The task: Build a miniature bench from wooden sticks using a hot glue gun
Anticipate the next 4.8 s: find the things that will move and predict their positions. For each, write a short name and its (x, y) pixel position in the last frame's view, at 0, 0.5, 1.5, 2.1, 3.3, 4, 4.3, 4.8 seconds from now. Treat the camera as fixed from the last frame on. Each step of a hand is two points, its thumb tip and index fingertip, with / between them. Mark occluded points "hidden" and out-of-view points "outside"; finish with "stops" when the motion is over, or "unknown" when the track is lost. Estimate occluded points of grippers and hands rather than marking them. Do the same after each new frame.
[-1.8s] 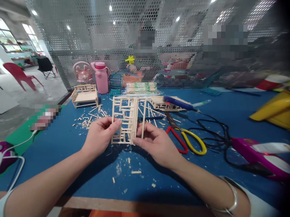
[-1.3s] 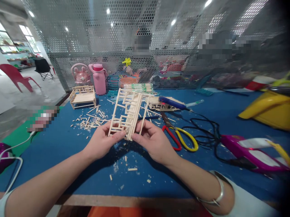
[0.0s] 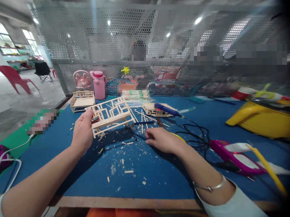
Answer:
dark blue-handled cutting pliers: (140, 129) (140, 129) (140, 129) (141, 130) (155, 144) (156, 150) stops
scissors with red and yellow handles: (174, 134) (170, 138) (166, 140) (166, 140) (166, 140) (180, 146) (182, 147) (177, 153)
left hand: (93, 108)/(100, 110) (90, 108)/(98, 111) (91, 110)/(100, 117) (92, 111)/(100, 117) (96, 113)/(103, 119) (96, 112)/(102, 121) (97, 113)/(101, 123) (95, 112)/(102, 121)
right hand: (148, 141)/(150, 141) (161, 128)/(164, 131) (145, 109)/(144, 110) (142, 133)/(150, 134) (162, 150)/(168, 161) (197, 149)/(189, 144) (183, 130)/(176, 126) (142, 124)/(144, 120)

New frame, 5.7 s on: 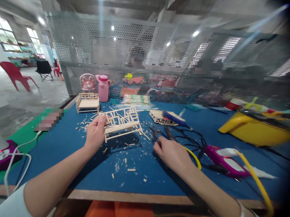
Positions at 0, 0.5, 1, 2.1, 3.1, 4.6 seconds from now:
miniature wooden stick bench: (122, 124) (127, 130) (125, 128) (120, 128) (109, 114) (126, 135)
dark blue-handled cutting pliers: (156, 137) hidden hidden (182, 139) stops
short wooden stick: hidden hidden hidden hidden (125, 126) (136, 129)
left hand: (104, 115)/(110, 119) (112, 120)/(114, 129) (121, 130)/(108, 109) (107, 111)/(106, 114) (88, 102)/(91, 105) (117, 121)/(117, 123)
right hand: (156, 142)/(157, 146) (142, 132)/(138, 125) (136, 132)/(137, 127) (154, 118)/(153, 120) (128, 132)/(127, 134) (138, 128)/(137, 128)

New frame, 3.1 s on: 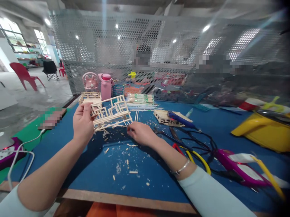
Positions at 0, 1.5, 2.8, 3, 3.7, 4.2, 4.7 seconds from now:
miniature wooden stick bench: (110, 113) (128, 136) (137, 127) (138, 127) (136, 128) (133, 129) (140, 122)
short wooden stick: (128, 127) (139, 130) (149, 120) (144, 121) (146, 121) (141, 123) hidden
left hand: (89, 101)/(92, 104) (118, 122)/(119, 124) (136, 119)/(130, 125) (140, 118)/(136, 122) (143, 118)/(137, 123) (138, 120)/(134, 125) (135, 111)/(131, 116)
right hand: (131, 133)/(129, 134) (141, 129)/(140, 129) (151, 120)/(150, 122) (146, 122)/(146, 124) (148, 126)/(150, 120) (143, 129)/(143, 123) (149, 125)/(160, 114)

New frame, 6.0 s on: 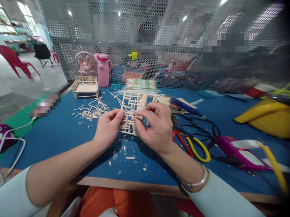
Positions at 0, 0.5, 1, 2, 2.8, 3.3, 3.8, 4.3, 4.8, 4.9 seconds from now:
miniature wooden stick bench: (134, 112) (136, 113) (139, 114) (138, 117) (136, 116) (136, 116) (135, 111) (127, 115) (132, 122) (133, 123)
short wooden stick: (131, 115) (131, 115) (130, 115) (151, 112) (139, 115) (143, 116) (144, 111) (146, 108) (139, 111) (138, 112)
left hand: (127, 109)/(127, 114) (131, 114)/(131, 117) (133, 117)/(135, 119) (131, 117)/(131, 121) (130, 115)/(130, 118) (129, 115)/(129, 118) (128, 104)/(127, 109) (129, 104)/(125, 110) (141, 110)/(132, 118) (143, 110)/(132, 118)
right hand: (138, 116)/(136, 114) (136, 115)/(136, 116) (134, 118)/(132, 116) (152, 114)/(148, 111) (141, 116)/(142, 114) (144, 119)/(142, 113) (145, 118)/(143, 112) (151, 108)/(147, 109) (142, 115)/(137, 113) (141, 115)/(136, 114)

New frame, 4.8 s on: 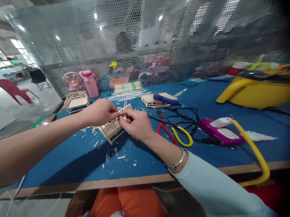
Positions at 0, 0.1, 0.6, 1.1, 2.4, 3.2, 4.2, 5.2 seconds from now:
miniature wooden stick bench: (115, 125) (115, 125) (120, 126) (114, 120) (122, 93) (129, 99) (114, 119) (115, 128)
short wooden stick: (119, 115) (119, 115) (121, 121) (126, 119) hidden hidden hidden hidden
short wooden stick: hidden hidden hidden hidden hidden (108, 121) (138, 103) (115, 117)
left hand: (119, 113)/(115, 121) (121, 113)/(115, 122) (126, 130)/(127, 120) (108, 123)/(108, 110) (106, 104)/(100, 97) (106, 117)/(110, 119) (106, 112)/(109, 118) (109, 121)/(116, 106)
right hand: (121, 117)/(118, 116) (121, 117)/(118, 117) (124, 121)/(121, 123) (127, 121)/(127, 121) (137, 94)/(133, 94) (141, 99)/(138, 98) (137, 96)/(138, 99) (114, 113)/(113, 116)

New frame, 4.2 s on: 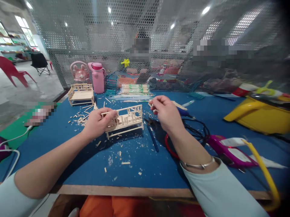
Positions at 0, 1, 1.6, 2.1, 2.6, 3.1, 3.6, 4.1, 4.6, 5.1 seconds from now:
miniature wooden stick bench: (124, 121) (125, 131) (124, 130) (125, 129) (125, 130) (125, 129) (127, 120) (125, 121) stops
short wooden stick: (151, 107) (128, 119) (135, 110) (129, 116) (133, 117) (143, 104) (147, 112) (134, 118) (128, 120) (127, 118)
left hand: (116, 111)/(117, 118) (121, 122)/(128, 106) (128, 122)/(139, 107) (129, 121)/(136, 101) (128, 120)/(137, 101) (128, 121)/(135, 101) (125, 120)/(134, 101) (124, 123)/(131, 104) (124, 123)/(131, 109) (124, 123)/(130, 107)
right hand: (151, 100)/(152, 103) (129, 114)/(125, 117) (137, 107)/(136, 100) (130, 119)/(134, 104) (134, 116)/(135, 103) (145, 102)/(144, 102) (153, 99)/(147, 108) (134, 124)/(131, 116) (129, 124)/(127, 118) (122, 122)/(125, 121)

